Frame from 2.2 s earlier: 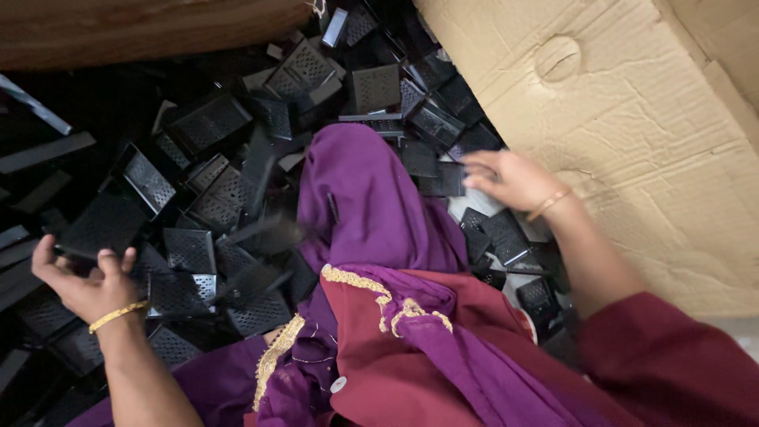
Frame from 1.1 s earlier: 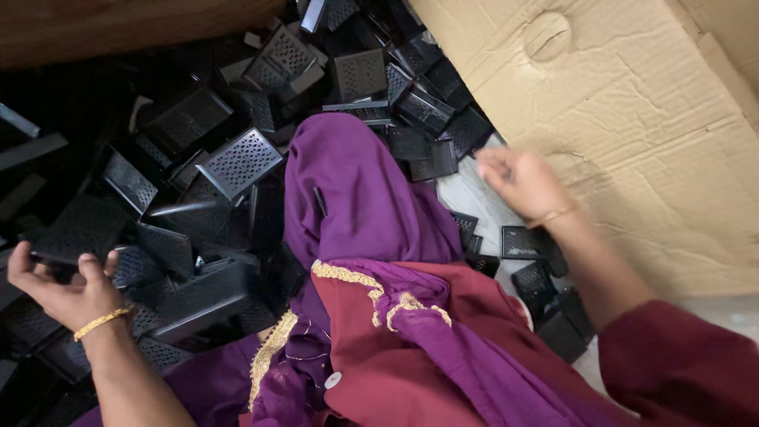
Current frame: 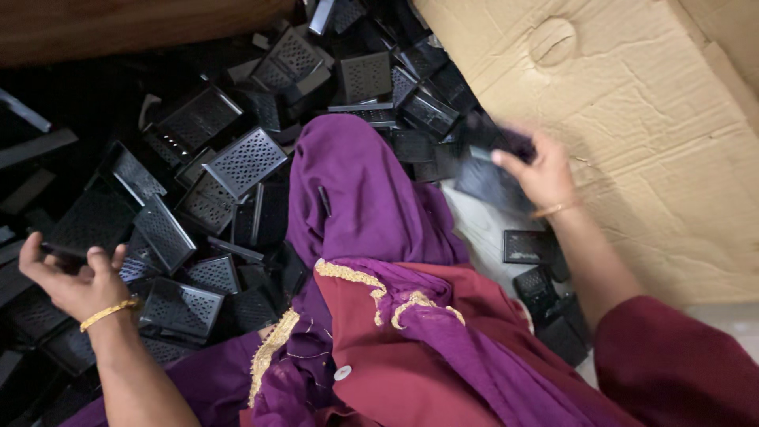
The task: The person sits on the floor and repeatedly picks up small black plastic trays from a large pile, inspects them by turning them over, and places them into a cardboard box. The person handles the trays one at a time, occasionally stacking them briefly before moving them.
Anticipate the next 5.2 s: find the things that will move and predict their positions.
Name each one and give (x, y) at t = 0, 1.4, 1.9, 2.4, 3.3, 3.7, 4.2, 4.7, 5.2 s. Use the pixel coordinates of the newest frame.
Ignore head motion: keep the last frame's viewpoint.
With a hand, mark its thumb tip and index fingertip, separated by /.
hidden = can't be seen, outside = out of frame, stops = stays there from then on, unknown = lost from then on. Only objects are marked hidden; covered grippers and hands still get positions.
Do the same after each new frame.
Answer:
large empty cardboard box: (629, 125) (625, 81) (607, 83) (546, 13) stops
black perforated plastic tray: (90, 224) (72, 220) (69, 215) (77, 207) (81, 217) (82, 215) (81, 216) (71, 223) (77, 219)
left hand: (98, 256)/(36, 239) (92, 247)/(20, 236) (88, 244)/(20, 232) (97, 227)/(33, 215) (98, 241)/(34, 229) (100, 238)/(34, 225) (101, 242)/(34, 231) (90, 246)/(19, 238) (96, 249)/(30, 238)
right hand: (487, 161)/(490, 127) (615, 93)/(663, 66) (592, 116)/(625, 108) (472, 138)/(462, 118) (417, 102)/(424, 44) (415, 76)/(429, 44) (408, 90)/(407, 69) (312, 75)/(288, 54) (402, 63)/(399, 31)

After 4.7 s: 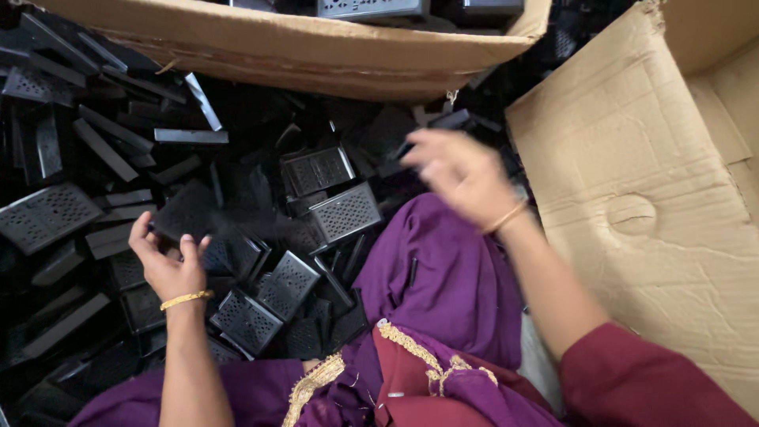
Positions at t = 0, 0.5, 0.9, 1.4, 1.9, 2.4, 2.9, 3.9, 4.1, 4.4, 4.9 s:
large empty cardboard box: (662, 190) (662, 190) (662, 190) (662, 190) (662, 190) (662, 190) (662, 190) (662, 190) (662, 190) (662, 190) (691, 196)
black perforated plastic tray: (185, 212) (189, 210) (189, 211) (190, 210) (185, 212) (171, 214) (165, 215) (171, 216) (165, 214) (168, 209) (159, 203)
bunch of black plastic trays: hidden hidden hidden hidden (490, 132) (389, 214) hidden hidden hidden hidden hidden
black perforated plastic tray lid: hidden hidden hidden hidden hidden hidden hidden hidden hidden (494, 251) (442, 294)
left hand: (188, 236)/(145, 212) (191, 239)/(151, 214) (192, 235)/(152, 211) (193, 234)/(153, 210) (189, 237)/(147, 213) (174, 240)/(125, 222) (168, 250)/(120, 228) (173, 242)/(125, 223) (170, 242)/(120, 223) (170, 239)/(121, 220) (165, 232)/(106, 214)
right hand: (438, 171)/(425, 149) (499, 164)/(505, 137) (500, 155)/(506, 148) (485, 166)/(494, 155) (496, 165)/(498, 153) (480, 221)/(469, 190) (550, 235)/(542, 198) (485, 273)/(484, 241) (485, 275)/(475, 253) (494, 243)/(486, 225) (660, 209)/(722, 203)

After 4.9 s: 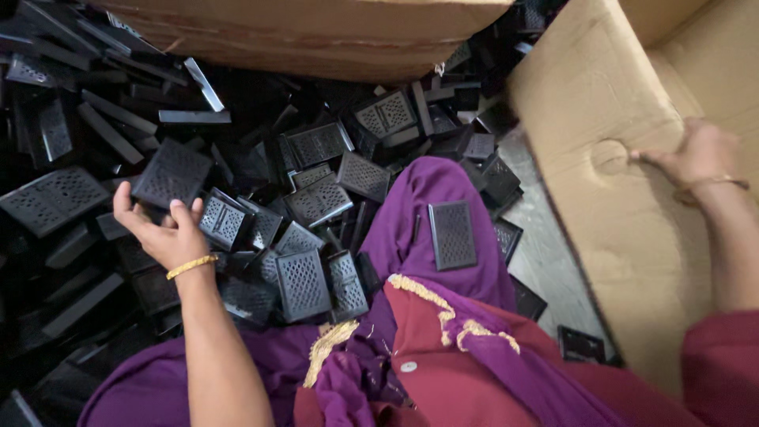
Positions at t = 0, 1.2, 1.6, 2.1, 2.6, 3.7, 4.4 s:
large empty cardboard box: (658, 142) (512, 168) stops
black perforated plastic tray: (172, 176) (207, 179) (282, 211) hidden hidden hidden hidden
black perforated plastic tray lid: (304, 285) (304, 285) (304, 285) (304, 285) (317, 238) (314, 223) (315, 231)
black perforated plastic tray: hidden hidden hidden hidden (292, 253) (285, 231) (296, 237)
left hand: (179, 204)/(123, 185) (186, 202)/(154, 180) (255, 216)/(239, 185) (301, 263)/(293, 241) (281, 228)/(285, 221) (304, 259)/(280, 200) (314, 262)/(293, 205)
right hand: (633, 157)/(685, 147) (523, 188)/(533, 151) (320, 226)/(310, 196) (358, 49)/(357, 29) (318, 242)/(308, 208) (320, 252)/(293, 199) (316, 260)/(295, 203)

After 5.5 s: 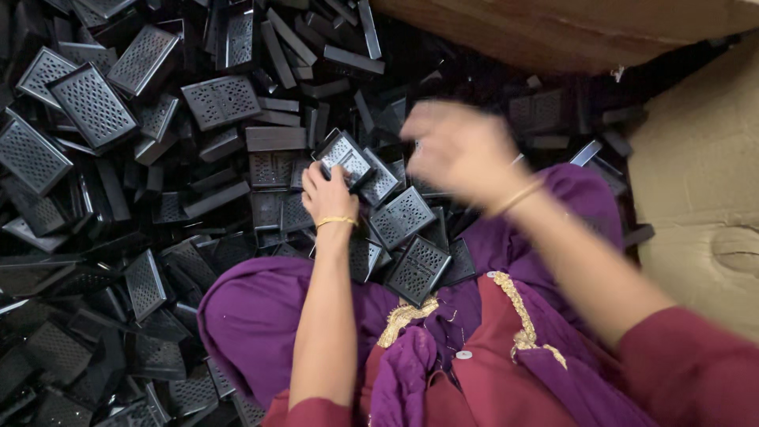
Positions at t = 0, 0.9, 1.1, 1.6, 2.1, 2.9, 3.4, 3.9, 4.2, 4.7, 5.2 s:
black perforated plastic tray lid: (582, 252) (582, 252) (582, 252) (577, 246) (469, 206) (432, 196) (424, 194) outside hidden hidden hidden
black perforated plastic tray: (344, 160) (359, 191) (351, 190) (340, 191) (415, 190) (420, 181) (422, 182) outside hidden hidden hidden
black perforated plastic tray: (402, 217) (431, 198) (428, 211) (396, 225) hidden hidden hidden hidden hidden hidden hidden
black perforated plastic tray: hidden hidden hidden hidden hidden hidden hidden (388, 172) (393, 173) (319, 149) (334, 163)
left hand: (347, 196)/(341, 175) (330, 160)/(348, 151) (309, 160)/(335, 153) (288, 172)/(318, 155) (422, 223)/(411, 148) (398, 179)/(402, 165) (386, 176)/(398, 174) (403, 205)/(422, 182) (374, 167)/(373, 157) (316, 163)/(296, 126) (283, 157)/(313, 122)
right hand: (423, 160)/(420, 136) (452, 186)/(432, 183) (436, 204)/(428, 189) (545, 245)/(585, 197) (457, 237)/(465, 168) (436, 227)/(441, 172) (454, 210)/(447, 171) outside (433, 150)/(428, 138) (506, 104)/(496, 90) (437, 157)/(435, 142)

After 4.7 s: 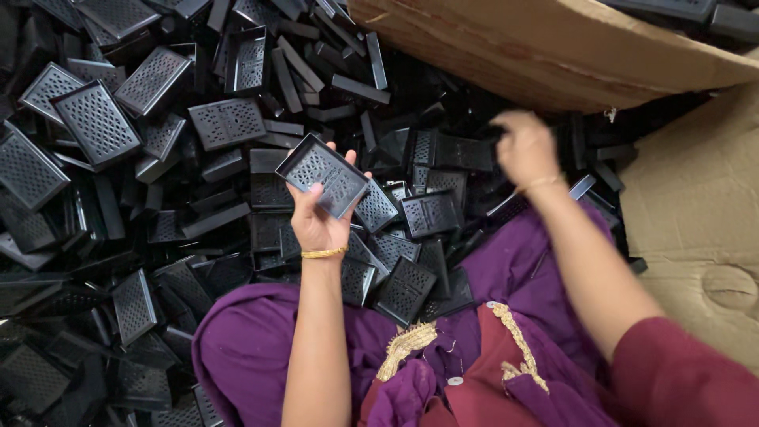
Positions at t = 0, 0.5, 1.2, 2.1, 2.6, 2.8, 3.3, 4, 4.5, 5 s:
black perforated plastic tray: (323, 176) (336, 189) (333, 194) (333, 192) (331, 200) (333, 201) (325, 206) (336, 212) (332, 205) (315, 201)
black perforated plastic tray: hidden hidden hidden (449, 166) (498, 206) (563, 216) (520, 249) (440, 274) stops
black perforated plastic tray: hidden hidden hidden hidden hidden hidden hidden (476, 133) (637, 235) hidden
left hand: (319, 190)/(301, 152) (286, 182)/(317, 148) (279, 183)/(313, 156) (279, 182)/(309, 155) (281, 187)/(309, 162) (282, 188)/(312, 165) (277, 194)/(306, 171) (286, 197)/(316, 174) (281, 191)/(313, 167) (265, 189)/(301, 167)
right hand: (504, 138)/(495, 123) (436, 185)/(434, 170) (482, 176)/(479, 167) (455, 177)/(451, 152) (523, 228)/(521, 199) (579, 241)/(586, 214) (550, 284)/(557, 261) (459, 160)/(458, 158) (662, 249)/(661, 234) outside

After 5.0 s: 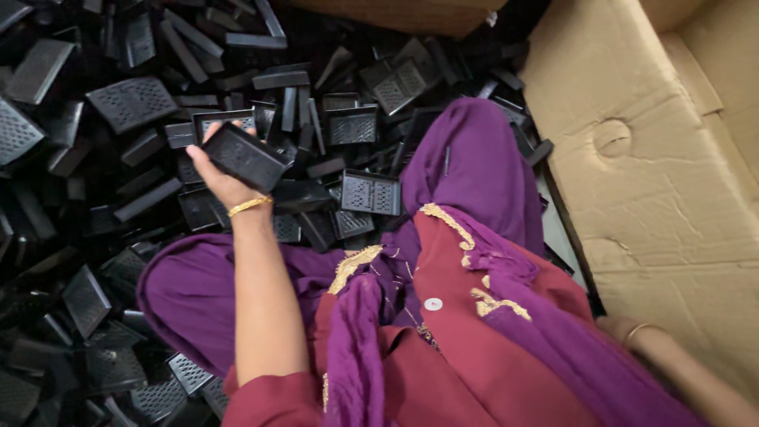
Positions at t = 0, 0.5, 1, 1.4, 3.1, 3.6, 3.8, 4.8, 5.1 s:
black perforated plastic tray: (244, 158) (233, 167) (269, 167) (327, 152) hidden hidden hidden hidden hidden
black perforated plastic tray lid: hidden hidden (477, 97) (423, 130) hidden hidden hidden hidden hidden
black perforated plastic tray: hidden hidden hidden hidden hidden (259, 153) (285, 167) (289, 174) (290, 178)
black perforated plastic tray lid: hidden hidden hidden hidden hidden (335, 150) (325, 143) (296, 159) (297, 165)
left hand: (187, 150)/(218, 124) (175, 161)/(205, 136) (240, 159)/(233, 124) (320, 173)/(291, 124) (327, 172)/(316, 153) (213, 151)/(222, 129) (221, 153)/(245, 126) (242, 149)/(278, 124) (244, 150)/(277, 125)
right hand: (588, 336)/(587, 340) (572, 205)/(570, 198) (492, 106)/(489, 98) (431, 158)/(409, 109) unknown

